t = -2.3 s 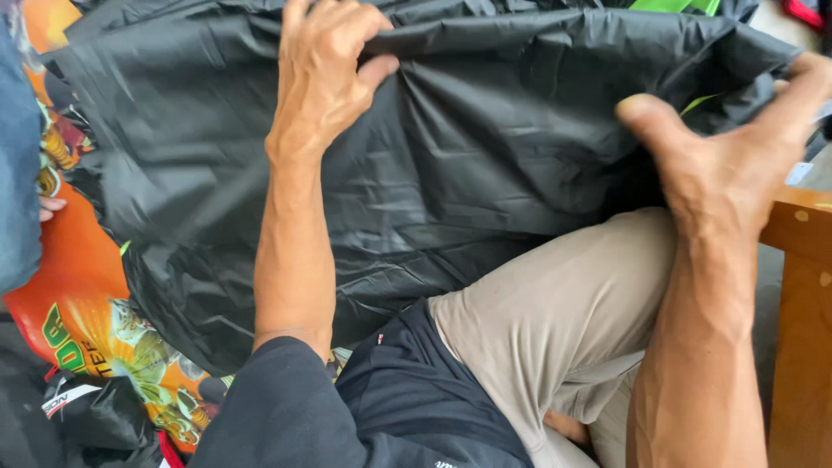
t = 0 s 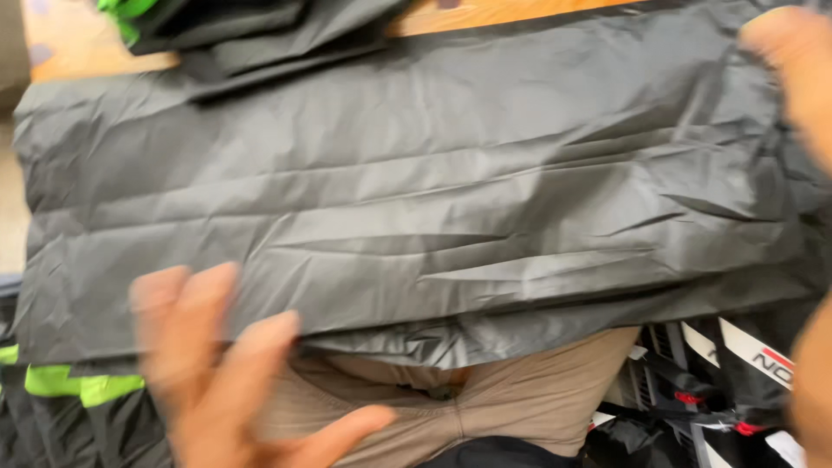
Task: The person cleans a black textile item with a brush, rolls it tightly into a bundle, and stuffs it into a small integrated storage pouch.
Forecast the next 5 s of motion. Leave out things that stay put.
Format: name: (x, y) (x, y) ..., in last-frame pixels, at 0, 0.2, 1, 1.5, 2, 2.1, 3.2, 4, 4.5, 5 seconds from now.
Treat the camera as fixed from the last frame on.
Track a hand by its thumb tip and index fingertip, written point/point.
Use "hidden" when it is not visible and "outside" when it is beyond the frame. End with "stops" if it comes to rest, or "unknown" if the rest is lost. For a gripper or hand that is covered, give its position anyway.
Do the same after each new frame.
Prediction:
black folded rain trousers: (422, 202) (438, 225) (441, 176) stops
feather duster with green floral handle: hidden outside outside outside outside outside (580, 201) outside outside (605, 170)
left hand: (387, 405)/(282, 333) (423, 338)/(451, 277) (629, 375)/(648, 249) (633, 234)/(659, 135) (727, 229)/(759, 131) (756, 209)/(763, 106) (528, 247)/(536, 237) (588, 224)/(558, 141) (588, 223)/(556, 137) (572, 257)/(626, 212)
right hand: (745, 64)/(741, 67) (541, 253)/(581, 169) (574, 197)/(620, 120) outside outside outside (678, 347)/(639, 263) outside outside (636, 279)/(624, 223)

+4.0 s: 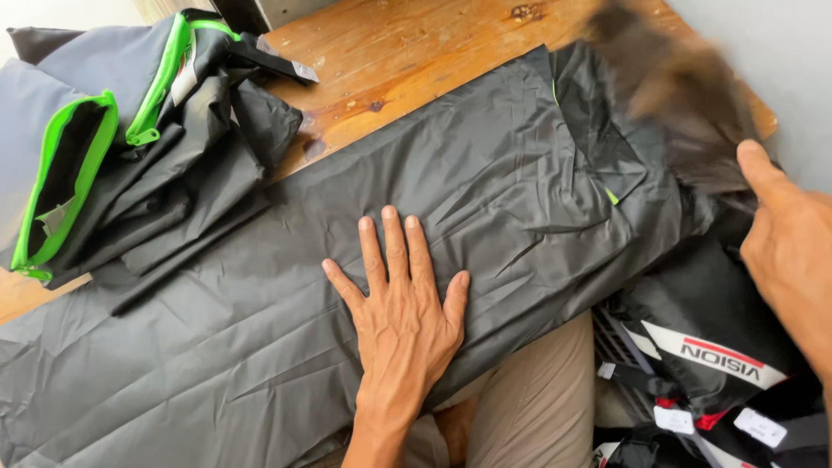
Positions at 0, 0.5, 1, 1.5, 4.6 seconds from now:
black folded rain trousers: (370, 266) (370, 266) (370, 266) (376, 249) hidden
feather duster with green floral handle: (702, 117) (705, 113) (443, 245) (426, 253) outside
left hand: (464, 281)/(411, 227) (463, 280)/(408, 224) (454, 317)/(473, 272) (506, 351)/(527, 320) outside
right hand: (785, 214)/(794, 188) (735, 251)/(749, 203) (517, 315)/(497, 268) (502, 237)/(497, 210) unknown

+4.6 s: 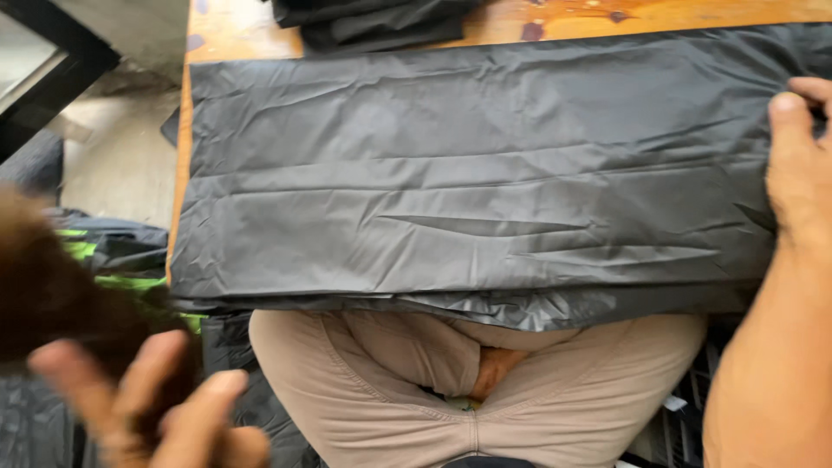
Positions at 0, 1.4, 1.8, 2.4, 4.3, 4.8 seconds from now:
black folded rain trousers: hidden (560, 226) (484, 250) (500, 186) (470, 175) (470, 175)
feather duster with green floral handle: (65, 312) (285, 254) outside (268, 123) hidden outside
left hand: (230, 413)/(247, 391) (337, 343)/(338, 320) (19, 204)/(15, 139) (382, 150)/(382, 145) (540, 240)/(515, 172) (540, 243)/(514, 175)

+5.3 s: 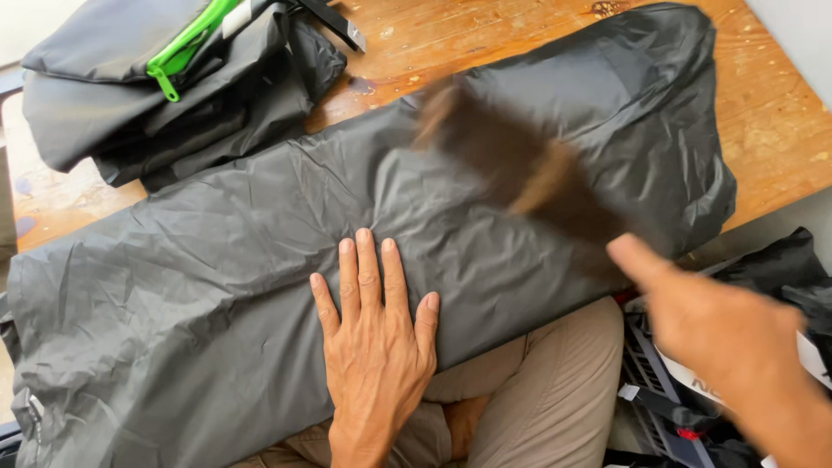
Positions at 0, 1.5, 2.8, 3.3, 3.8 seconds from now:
feather duster with green floral handle: (566, 195) (704, 106) outside (326, 352) (123, 437)
left hand: (433, 306)/(388, 252) (439, 305)/(391, 249) outside outside/(353, 444) outside
right hand: (688, 309)/(646, 261) (714, 244)/(716, 185) unknown

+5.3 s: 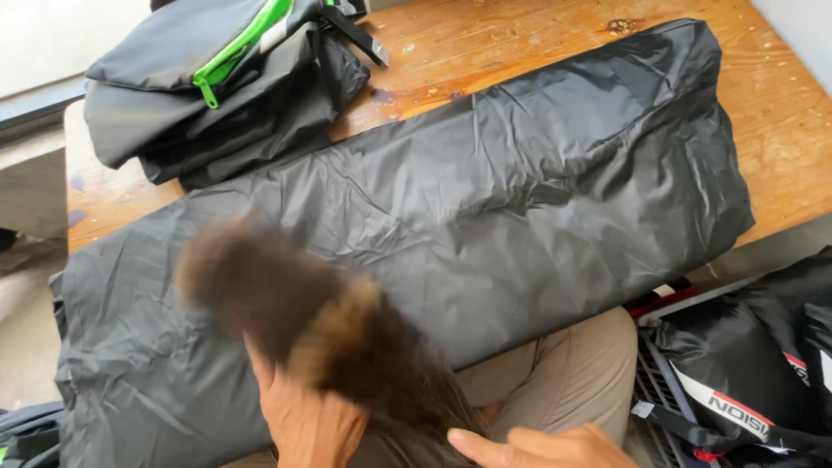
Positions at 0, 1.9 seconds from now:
left hand: (346, 382)/(339, 339) (340, 373)/(302, 336)

